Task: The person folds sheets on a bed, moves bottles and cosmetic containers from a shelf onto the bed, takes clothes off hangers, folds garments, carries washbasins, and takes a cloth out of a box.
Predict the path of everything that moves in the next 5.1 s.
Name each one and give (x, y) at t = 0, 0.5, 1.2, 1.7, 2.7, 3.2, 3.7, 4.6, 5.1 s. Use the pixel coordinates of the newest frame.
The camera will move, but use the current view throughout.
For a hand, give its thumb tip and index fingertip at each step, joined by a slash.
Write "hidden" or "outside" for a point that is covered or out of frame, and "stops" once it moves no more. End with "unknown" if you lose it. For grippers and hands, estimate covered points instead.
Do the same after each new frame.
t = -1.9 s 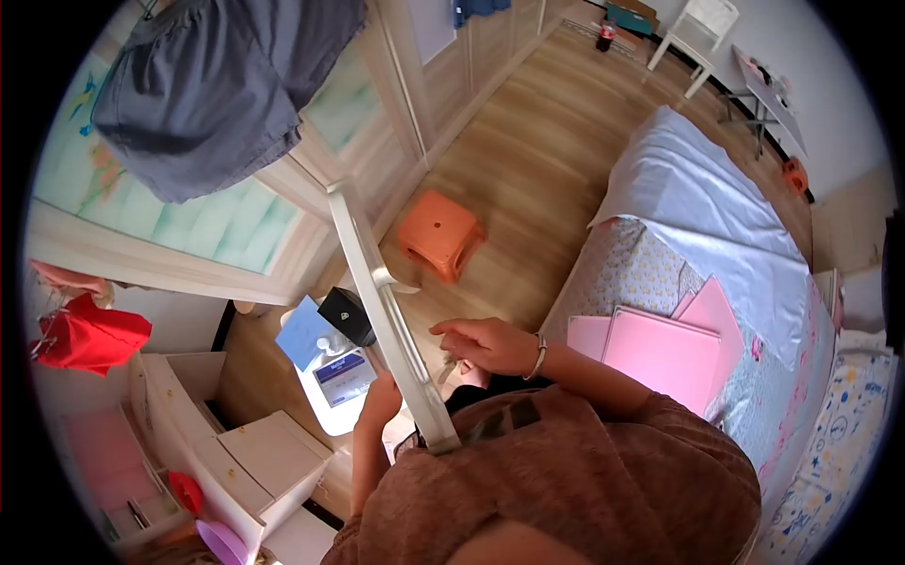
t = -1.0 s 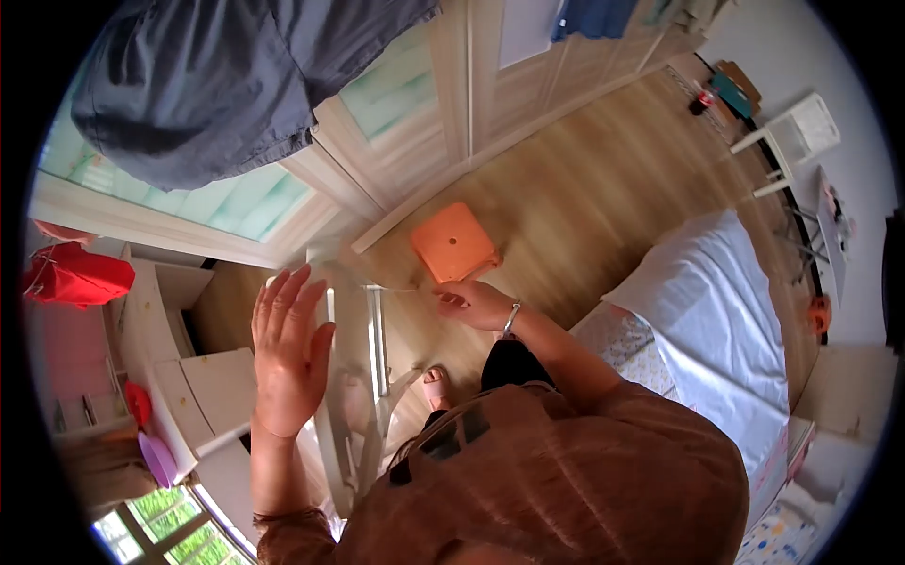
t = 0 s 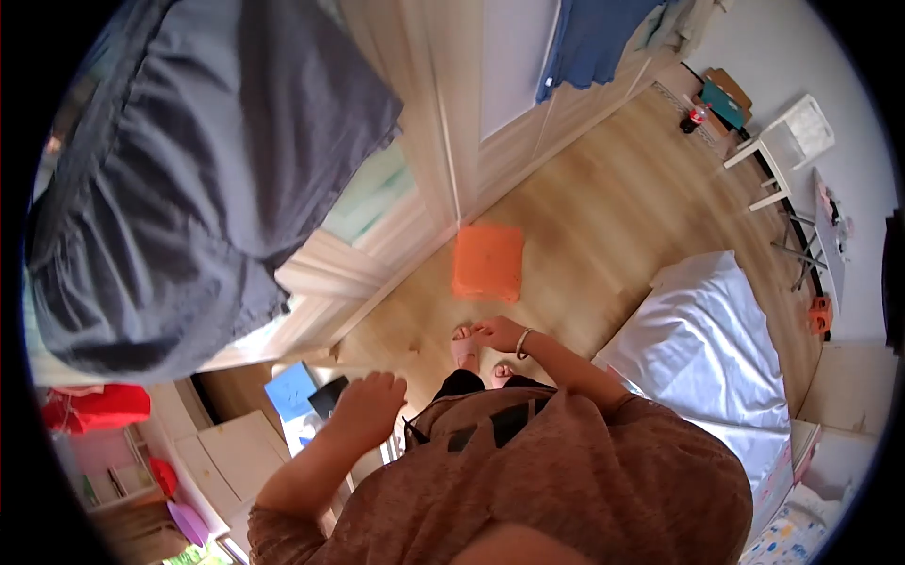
white satin cloth with dotted back: (707, 346) (707, 346) (707, 346) (707, 346) (707, 346) (707, 346) (707, 346) (713, 396) (766, 392)
left hand: (401, 406)/(395, 395) (417, 373)/(416, 369) (564, 211)/(562, 212) (677, 124)/(676, 128) (757, 131)/(754, 131) (764, 140)/(762, 140) (782, 198)/(778, 202) (739, 274)/(739, 276) (828, 292)/(828, 291)
right hand: (473, 338)/(474, 331) (565, 286)/(561, 287) (677, 227)/(669, 230) (741, 193)/(735, 195) (781, 196)/(776, 198) (789, 199)/(784, 202) (759, 200)/(753, 203) (742, 250)/(735, 251) (785, 305)/(786, 328)

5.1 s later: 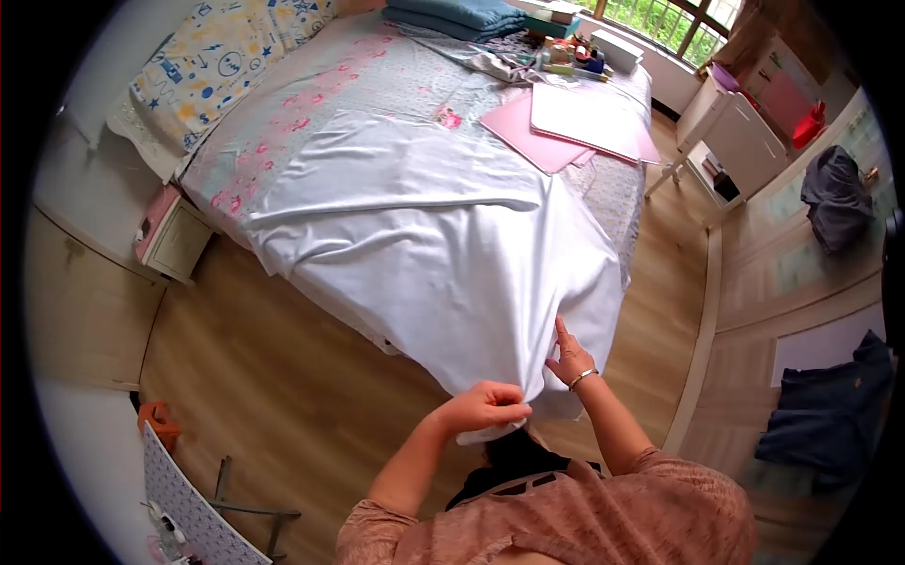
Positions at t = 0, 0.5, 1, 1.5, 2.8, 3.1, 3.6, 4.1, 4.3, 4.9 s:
white satin cloth with dotted back: (445, 247) (399, 227) (347, 175) (274, 168) (287, 163) (287, 163) hidden hidden hidden hidden
pale blue sheet with pink roses: (339, 99) (339, 99) (339, 99) (339, 99) (422, 157) (400, 137) (311, 82) (352, 94) (377, 84) (377, 84)
bright blue flowered sheet: hidden hidden hidden hidden hidden (406, 264) (268, 164) (286, 176) stops
left hand: (527, 411)/(510, 420) (371, 314)/(365, 325) (271, 206)/(268, 211) (196, 142)/(194, 150) (370, 260)/(376, 259) (271, 166)/(266, 170) (162, 91)/(167, 89) (237, 82)/(236, 83) (285, 99)/(292, 101) (385, 143)/(380, 144)
right hand: (548, 363)/(557, 317) (480, 307)/(485, 310) (242, 148)/(243, 151) (282, 157)/(286, 151) (366, 224)/(374, 234) (262, 152)/(270, 158) (241, 142)/(244, 145) (295, 227)/(295, 231) (319, 211)/(317, 216) (437, 154)/(438, 161)

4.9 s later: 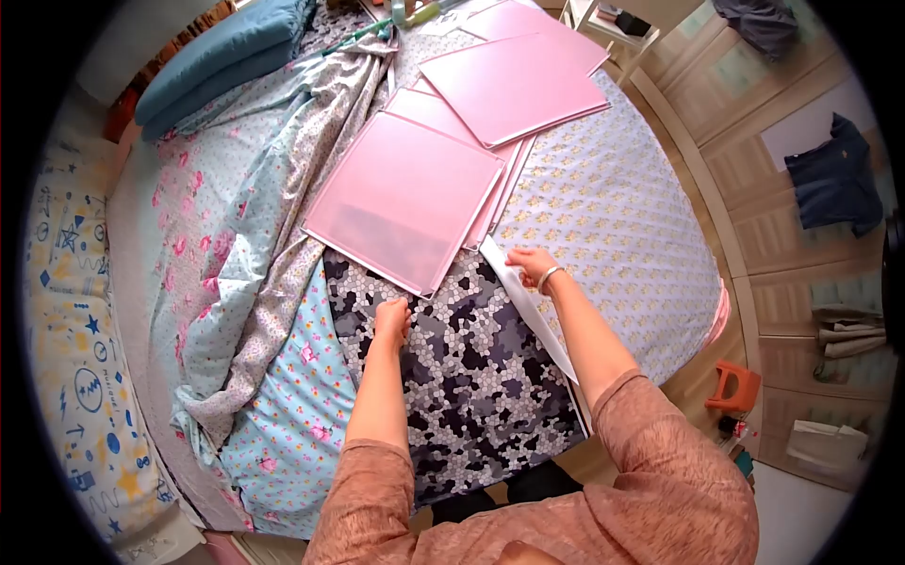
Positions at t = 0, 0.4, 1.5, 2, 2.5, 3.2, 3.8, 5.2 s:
stack of pink panels: (404, 198) (415, 189) (352, 352) (206, 393) stops
left hand: (407, 300)/(408, 309) (424, 258)/(431, 271) (329, 466)/(328, 441) (266, 458)/(280, 454) (581, 514)/(579, 520) (767, 418)/(765, 422) (814, 288)/(814, 292) (667, 84)/(668, 85)
right hand: (508, 254)/(506, 258) (491, 200)/(496, 212) (381, 449)/(384, 448) (444, 504)/(445, 500) (654, 520)/(648, 518) (766, 434)/(761, 432) (778, 385)/(778, 390) (621, 52)/(620, 59)

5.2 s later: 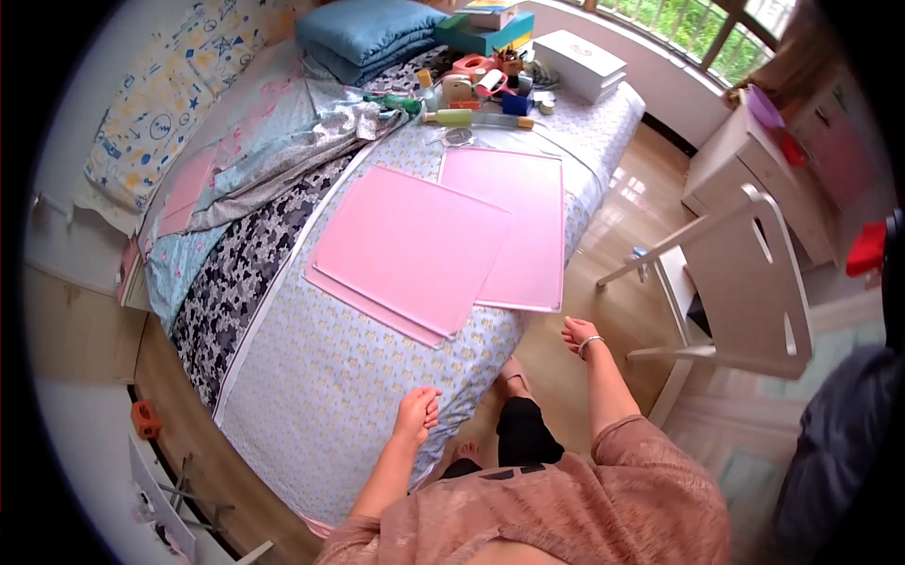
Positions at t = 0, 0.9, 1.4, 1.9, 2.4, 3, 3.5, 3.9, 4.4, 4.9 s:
white chair with boxes on its seat: (728, 290) (728, 290) (728, 290) (728, 290) (728, 290) (728, 290) (721, 291) (712, 294) (691, 328) (655, 412)
stack of pink panels: (410, 251) (406, 259) (406, 267) (394, 302) (209, 183) (221, 189) stops
single pink panel: (520, 219) (569, 147) (416, 257) (385, 295) (210, 179) (223, 187) stops
left hand: (434, 391)/(439, 395) (409, 331)/(413, 345) (389, 326)/(412, 336) (362, 366)/(367, 367) (125, 294)/(140, 284) (478, 359)/(481, 357) (726, 232)/(720, 214) (753, 198)/(740, 213) (746, 237)/(735, 244) (696, 400)/(688, 377)
right hand: (563, 320)/(561, 326) (677, 190)/(681, 213) (479, 211)/(495, 213) (476, 269)/(474, 266) (284, 151)/(290, 145) (677, 357)/(673, 358) (777, 373)/(789, 365) (797, 366)/(793, 360) (777, 419)/(777, 405) (729, 522)/(732, 505)

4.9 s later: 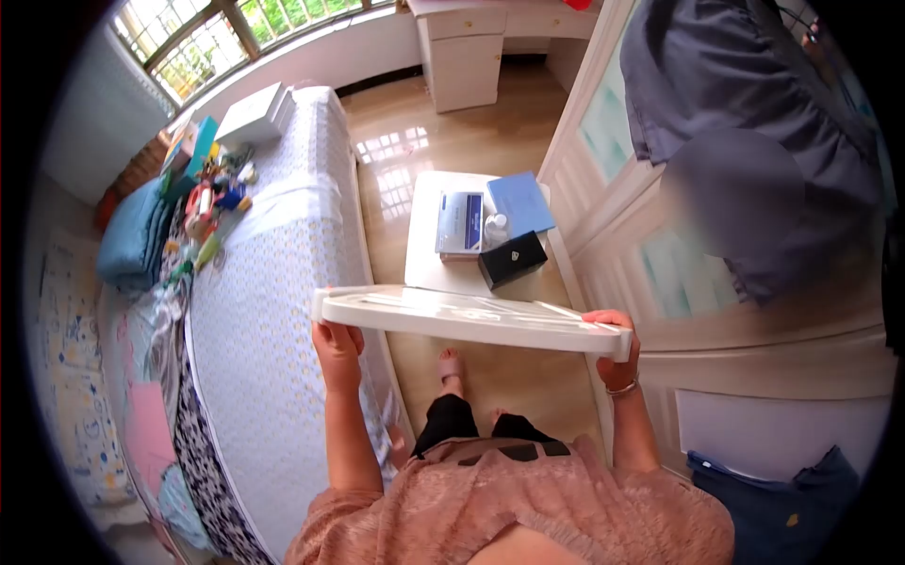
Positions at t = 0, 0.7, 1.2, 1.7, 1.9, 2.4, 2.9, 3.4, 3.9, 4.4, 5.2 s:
white chair with boxes on its seat: (474, 304) (525, 545) outside outside outside outside outside outside outside outside outside
left hand: (326, 312)/(344, 291) outside/(410, 551) outside outside outside outside outside outside outside outside outside
right hand: (597, 350)/(597, 324) (623, 548)/(630, 537) outside outside outside outside outside outside outside outside outside

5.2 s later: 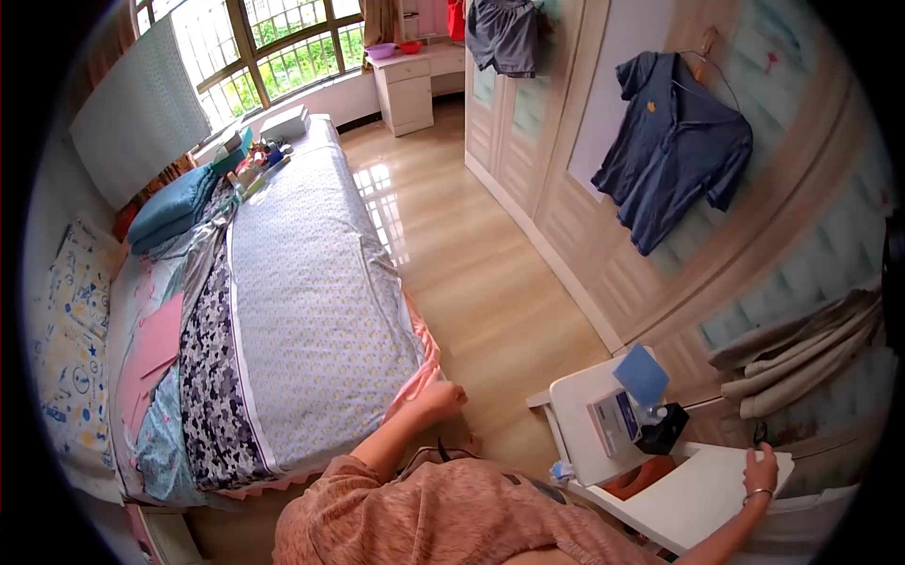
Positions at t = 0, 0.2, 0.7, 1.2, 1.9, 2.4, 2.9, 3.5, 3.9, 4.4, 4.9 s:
left hand: (465, 401)/(461, 400) (450, 362)/(448, 363) (433, 265)/(438, 265) (423, 214)/(424, 218) (413, 108)/(413, 111) (394, 86)/(393, 90) (392, 66)/(392, 68) (401, 56)/(401, 58) (400, 45)/(402, 45) (401, 45)/(403, 44) (392, 45)/(393, 49)
right hand: (751, 455)/(761, 449) (707, 404)/(716, 400) (613, 230)/(622, 229) (491, 144)/(494, 144) (475, 106)/(482, 108) (425, 68)/(427, 71) (420, 62)/(424, 64) (428, 52)/(431, 55) (415, 45)/(416, 46) (413, 45)/(414, 48) (422, 45)/(423, 47)

